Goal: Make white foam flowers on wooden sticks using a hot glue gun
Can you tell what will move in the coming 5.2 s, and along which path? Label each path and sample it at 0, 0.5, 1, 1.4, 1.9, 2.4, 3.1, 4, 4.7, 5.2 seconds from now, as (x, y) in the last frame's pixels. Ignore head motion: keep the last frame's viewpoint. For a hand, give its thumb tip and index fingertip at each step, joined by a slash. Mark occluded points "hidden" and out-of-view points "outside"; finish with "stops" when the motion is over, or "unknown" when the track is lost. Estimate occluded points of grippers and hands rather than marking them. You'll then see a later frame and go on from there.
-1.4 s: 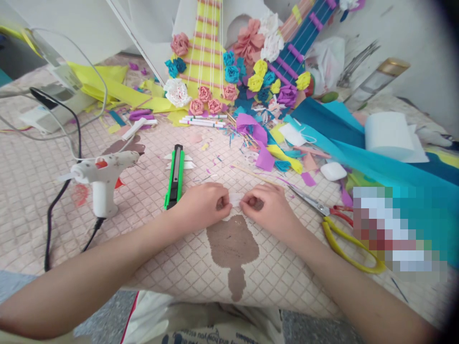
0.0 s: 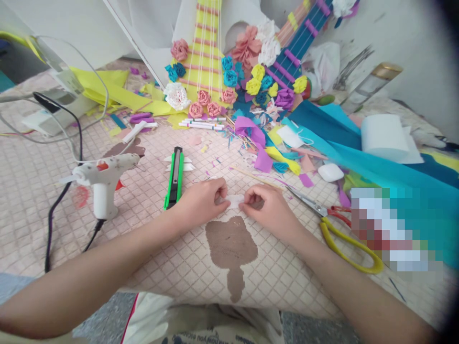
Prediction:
white foam piece folded into a petal: (235, 202) (235, 200) (234, 201) (234, 202) (233, 199) (232, 202) (239, 196) (236, 191) (236, 174) (197, 127)
left hand: (227, 203)/(222, 200) (227, 202)/(231, 204) (233, 207)/(231, 204) (230, 207)/(231, 204) (228, 201)/(228, 204) (227, 206)/(229, 201) (233, 199)/(237, 199) (236, 196)/(237, 201) (227, 178)/(231, 189) (188, 134)/(197, 143)
right hand: (243, 205)/(248, 206) (241, 205)/(239, 207) (241, 200)/(239, 203) (238, 205)/(237, 202) (237, 199)/(236, 197) (236, 203)/(239, 203) (236, 201)/(233, 195) (245, 193)/(239, 194) (250, 176)/(242, 178) (196, 169)/(188, 167)

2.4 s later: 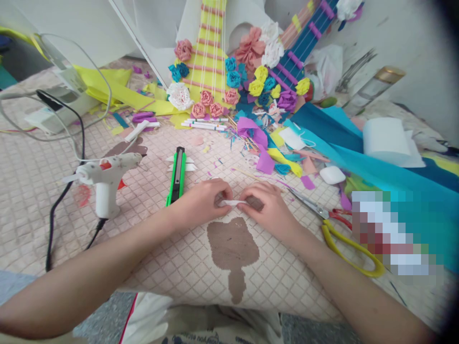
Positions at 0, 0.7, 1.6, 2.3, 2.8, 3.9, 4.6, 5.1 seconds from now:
white foam piece folded into a petal: (234, 203) (241, 197) (238, 193) (238, 175) (200, 128) (198, 129) (233, 169) (234, 169)
narrow white foam petal: (188, 167) (188, 167) (188, 167) (188, 167) hidden (198, 159) (227, 180) (226, 179)
left hand: (229, 207)/(230, 202) (235, 200)/(238, 200) (238, 197)/(238, 203) (230, 179)/(234, 190) (191, 134)/(200, 143) (193, 137)/(197, 143) (225, 171)/(234, 173) (226, 172)/(229, 178)
right hand: (238, 204)/(241, 204) (238, 202)/(235, 196) (247, 194)/(241, 195) (253, 177)/(244, 180) (198, 169)/(190, 167) (206, 166)/(197, 169) (254, 183)/(238, 179) (249, 179)/(252, 165)

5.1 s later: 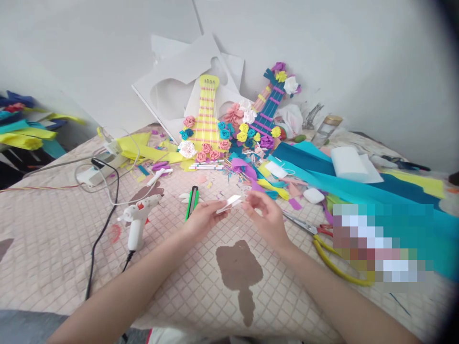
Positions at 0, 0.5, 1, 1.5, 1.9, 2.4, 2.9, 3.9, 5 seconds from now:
white foam piece folded into a petal: (232, 200) (233, 197) (238, 205) (241, 205) (238, 209) (237, 208) (241, 206) (240, 206) (238, 211)
narrow white foam petal: (227, 207) (234, 208) (233, 212) (236, 213) (232, 216) (234, 219) (236, 217) (237, 217) (232, 222)
left hand: (227, 202)/(229, 206) (226, 201)/(228, 203) (233, 207)/(237, 204) (235, 210)/(244, 211) (234, 207)/(237, 212) (238, 212)/(239, 213) (232, 208)/(234, 206) (237, 216)/(239, 214) (234, 212)/(235, 213)
right hand: (244, 206)/(245, 195) (240, 210)/(240, 212) (240, 211)/(240, 214) (241, 211)/(239, 213) (239, 213)/(237, 213) (238, 215)/(236, 214) (240, 213)/(240, 213) (239, 212)/(238, 211) (234, 220)/(235, 219)

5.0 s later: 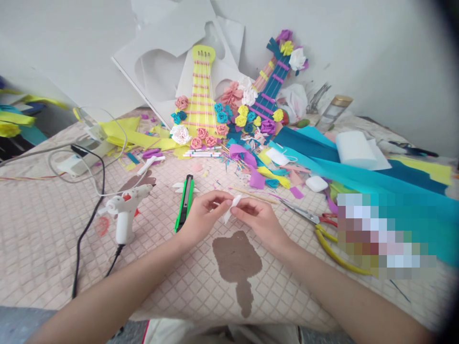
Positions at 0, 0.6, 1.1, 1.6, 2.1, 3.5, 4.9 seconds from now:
right hand: (232, 210)/(233, 210) (233, 210)/(230, 205) (237, 204)/(235, 203) (239, 205)/(237, 198) (240, 205)/(239, 195) (240, 207)/(238, 200) (243, 205)/(239, 198)

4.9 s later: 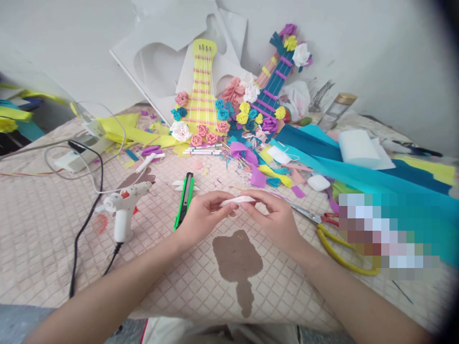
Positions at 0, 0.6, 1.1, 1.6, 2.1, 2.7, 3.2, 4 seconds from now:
left hand: (237, 206)/(236, 202) (237, 207)/(239, 201) (234, 205)/(230, 198) (231, 198)/(231, 196) (235, 198)/(234, 198) (238, 207)/(240, 198) (233, 199)/(233, 199) (232, 199)/(233, 199)
right hand: (245, 204)/(240, 197) (244, 203)/(243, 199) (248, 196)/(249, 193) (248, 197)/(249, 192) (245, 202)/(246, 192) (246, 200)/(243, 192) (244, 202)/(244, 190) (246, 200)/(248, 188)

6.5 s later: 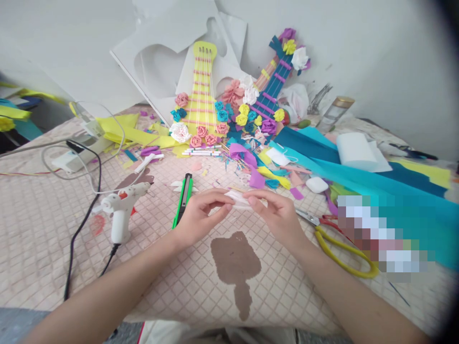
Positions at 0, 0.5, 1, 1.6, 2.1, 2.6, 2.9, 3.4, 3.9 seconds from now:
white foam piece folded into a petal: (236, 196) (237, 198) (235, 201) (232, 199) (237, 198) (239, 199) (240, 205) (236, 201) (234, 202)
narrow white foam petal: (242, 205) hidden hidden hidden (245, 214) (245, 213) (245, 216) (244, 212) (242, 216)
left hand: (232, 207)/(237, 207) (234, 212)/(241, 211) (237, 214)/(246, 214) (236, 211)/(242, 212) (235, 210)/(241, 211) (234, 209)/(240, 209) (234, 209)/(240, 210) (238, 212)/(236, 193) (238, 211)/(236, 199)
right hand: (250, 199)/(245, 198) (247, 202)/(245, 199) (246, 206)/(245, 203) (242, 211)/(241, 205) (245, 205)/(243, 204) (246, 205)/(247, 206) (243, 209)/(242, 209) (244, 206)/(244, 207) (241, 209)/(242, 209)

